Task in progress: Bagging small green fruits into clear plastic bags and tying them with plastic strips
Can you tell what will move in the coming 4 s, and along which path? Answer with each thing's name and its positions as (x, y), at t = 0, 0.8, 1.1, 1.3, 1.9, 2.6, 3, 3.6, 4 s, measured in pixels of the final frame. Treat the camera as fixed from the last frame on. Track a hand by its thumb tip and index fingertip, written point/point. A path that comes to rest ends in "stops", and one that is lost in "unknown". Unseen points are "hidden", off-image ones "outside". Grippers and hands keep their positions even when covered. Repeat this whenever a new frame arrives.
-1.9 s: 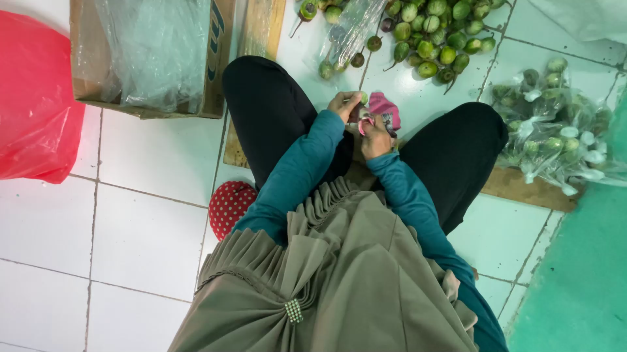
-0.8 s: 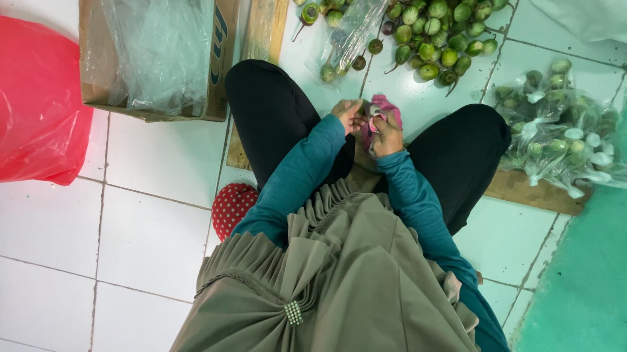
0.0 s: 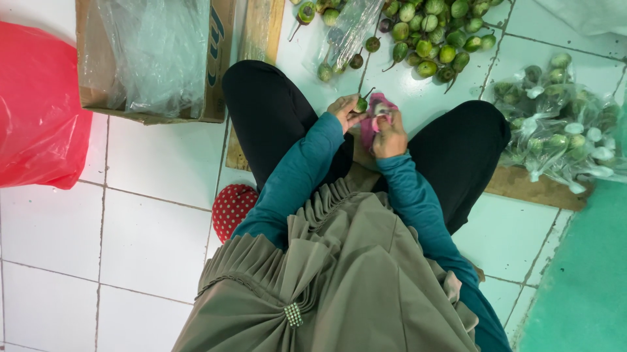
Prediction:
left hand: (359, 95)/(360, 93) (357, 93)/(360, 93) (357, 95)/(356, 101) (358, 100)/(358, 104) (368, 108)/(370, 102) (363, 99)/(362, 104) (353, 93)/(351, 101) (353, 97)/(352, 104) (358, 100)/(353, 105)
right hand: (381, 117)/(379, 112) (377, 118)/(373, 117) (369, 125)/(363, 124) (369, 121)/(369, 116) (388, 112)/(386, 104) (400, 109)/(396, 104) (364, 124)/(371, 116) (358, 127)/(360, 126) (362, 127)/(362, 125)

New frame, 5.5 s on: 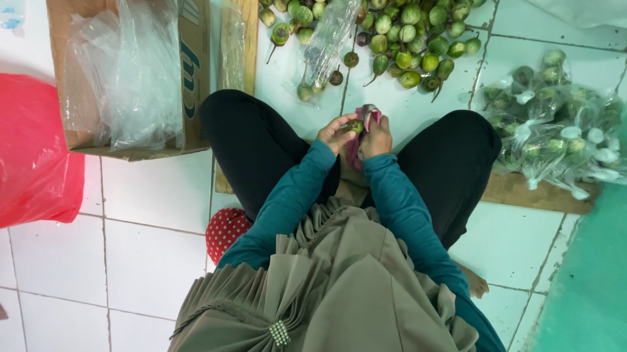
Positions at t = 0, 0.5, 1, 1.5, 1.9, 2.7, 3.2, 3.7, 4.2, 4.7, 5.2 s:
pink patterned cloth: (364, 127) (361, 136) (360, 134) (361, 132) (358, 135) (362, 137) (355, 150) (371, 146) (372, 143) (366, 148) (347, 155)
small green fruit with stem: (355, 127) (354, 126) (351, 131) (352, 127) (349, 130) (348, 129) (335, 139) (364, 113) (366, 107) (364, 112) (339, 110)
small clear plastic bag with fruits: (327, 51) (327, 51) (327, 51) (327, 51) (327, 51) (327, 51) (327, 51) (345, 51) (344, 66) (327, 121) (272, 173)
left hand: (358, 131)/(354, 113) (354, 129)/(352, 114) (358, 133)/(357, 120) (353, 126)/(354, 113) (352, 125)/(349, 108) (347, 123)/(343, 114) (344, 141)/(333, 113) (325, 36)/(343, 13) (342, 29)/(346, 24) (332, 117)/(331, 116) (314, 125)/(317, 111)
right hand: (369, 128)/(368, 117) (364, 129)/(361, 123) (365, 131)/(366, 121) (365, 129)/(365, 119) (359, 132)/(359, 126) (353, 139)/(352, 134) (349, 142)/(352, 134) (371, 121)/(378, 117) (374, 116)/(378, 109) (371, 120)/(382, 117) (354, 115)/(363, 113)

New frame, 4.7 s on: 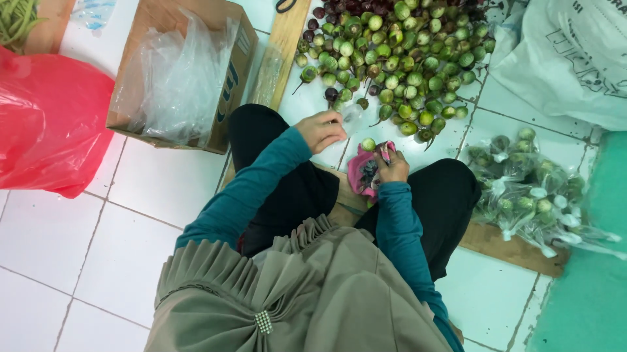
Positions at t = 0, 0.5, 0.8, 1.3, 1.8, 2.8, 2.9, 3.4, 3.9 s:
pink patterned cloth: (366, 171) (357, 161) (342, 143) (348, 164) (353, 173) stops
small green fruit with stem: (368, 145) (350, 132) hidden hidden hidden hidden hidden hidden hidden
small clear plastic bag with fruits: (347, 117) (328, 138) (332, 132) (324, 130) (337, 124) (326, 140) (326, 137) (340, 124) (335, 147)
left hand: (344, 135)/(344, 134) (329, 137)/(334, 125) (319, 133)/(326, 124) (304, 128)/(315, 120) (323, 129)/(327, 129) (314, 122)/(315, 118) (310, 127)/(307, 109) (347, 141)/(350, 129) (332, 173)/(337, 173)
right hand: (373, 151)/(383, 152) (362, 137)/(370, 136) (347, 138)/(351, 135) (367, 146)/(385, 140) (340, 147)/(341, 126) (336, 148)/(344, 143) (334, 145)/(343, 140) (334, 130)/(353, 122) (355, 142)/(372, 134)

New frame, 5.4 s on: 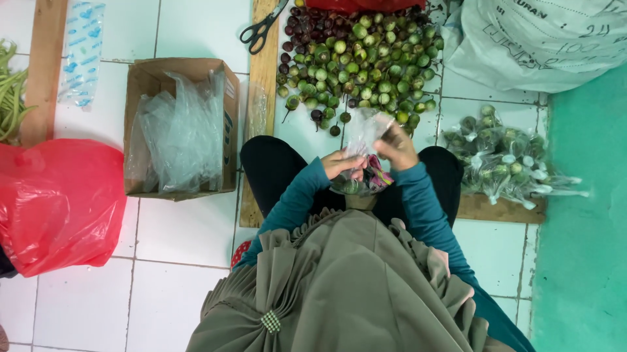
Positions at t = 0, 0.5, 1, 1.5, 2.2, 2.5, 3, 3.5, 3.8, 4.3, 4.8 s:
small clear plastic bag with fruits: (359, 152) (356, 152) (360, 152) (344, 176) (354, 162) (347, 159) (348, 155) (345, 160) (347, 159) (353, 160) (377, 158)
left hand: (363, 161)/(366, 168) (355, 158)/(359, 170) (358, 159)/(359, 171) (364, 180)/(349, 186) (355, 156)/(356, 142) (347, 147)/(350, 139) (349, 153)/(344, 149) (348, 150)/(345, 149) (346, 149)/(345, 149) (349, 155)/(352, 150) (372, 168)/(379, 141)
right hand: (374, 139)/(378, 119) (400, 121)/(396, 113) (393, 125)/(396, 117) (357, 171)/(353, 158) (358, 140)/(361, 141) (353, 148)/(353, 150) (351, 152)/(353, 146) (350, 150)/(354, 147) (352, 156)/(358, 136) (352, 154)/(355, 149) (381, 140)/(384, 140)

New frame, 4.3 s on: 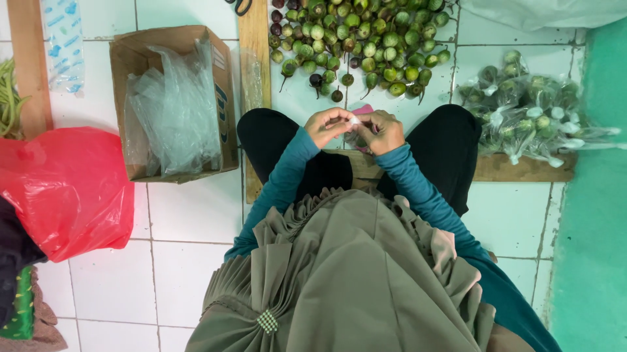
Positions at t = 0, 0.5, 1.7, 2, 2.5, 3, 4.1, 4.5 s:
small clear plastic bag with fruits: (355, 131) (381, 127) (542, 127) (533, 125) hidden hidden hidden hidden
left hand: (350, 126)/(353, 120) (376, 138)/(382, 108) (550, 141)/(561, 110) (536, 144)/(542, 115) (492, 119)/(493, 92) (358, 131)/(357, 115) (349, 134)/(345, 132) (349, 134)/(335, 114)
right hand: (354, 124)/(356, 119) (385, 106)/(388, 106) (556, 122)/(566, 114) (538, 127)/(549, 115) (501, 107)/(504, 91) (373, 120)/(372, 110) (367, 109)/(367, 100) (375, 102)/(378, 93)

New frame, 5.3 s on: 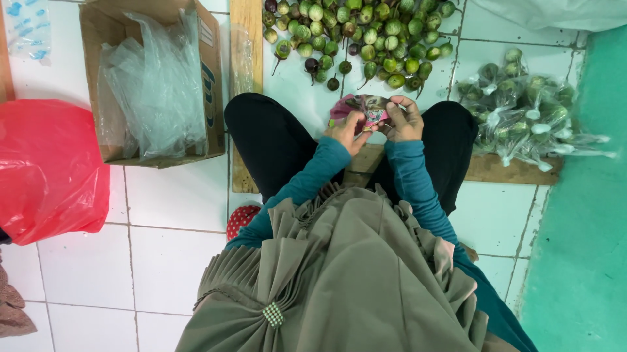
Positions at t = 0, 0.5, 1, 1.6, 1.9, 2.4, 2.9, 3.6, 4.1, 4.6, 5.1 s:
pink patterned cloth: (361, 112) (359, 116) (367, 108) (370, 138) (364, 147) (366, 145) (411, 144) (397, 124) (367, 117) (357, 111) (359, 111)
small green fruit with stem: hidden hidden hidden hidden hidden hidden hidden (344, 83) (357, 104) (339, 93) (346, 102)
left hand: (369, 136)/(362, 120) (359, 99)/(356, 90) (366, 124)/(361, 120) (386, 129)/(391, 123) (367, 150)/(367, 134) (342, 122)/(344, 114) (335, 69)/(325, 57) (347, 90)/(342, 72) (357, 112)/(358, 94) (343, 101)/(337, 84) (349, 107)/(343, 86)
right hand: (391, 104)/(394, 99) (375, 120)/(375, 120) (403, 103)/(402, 114) (375, 145)/(376, 126) (366, 146)/(374, 152) (382, 143)/(387, 146) (452, 149)/(437, 138) (393, 120)/(403, 121) (369, 111)/(361, 107) (362, 107)/(359, 108) (363, 101)/(362, 108)

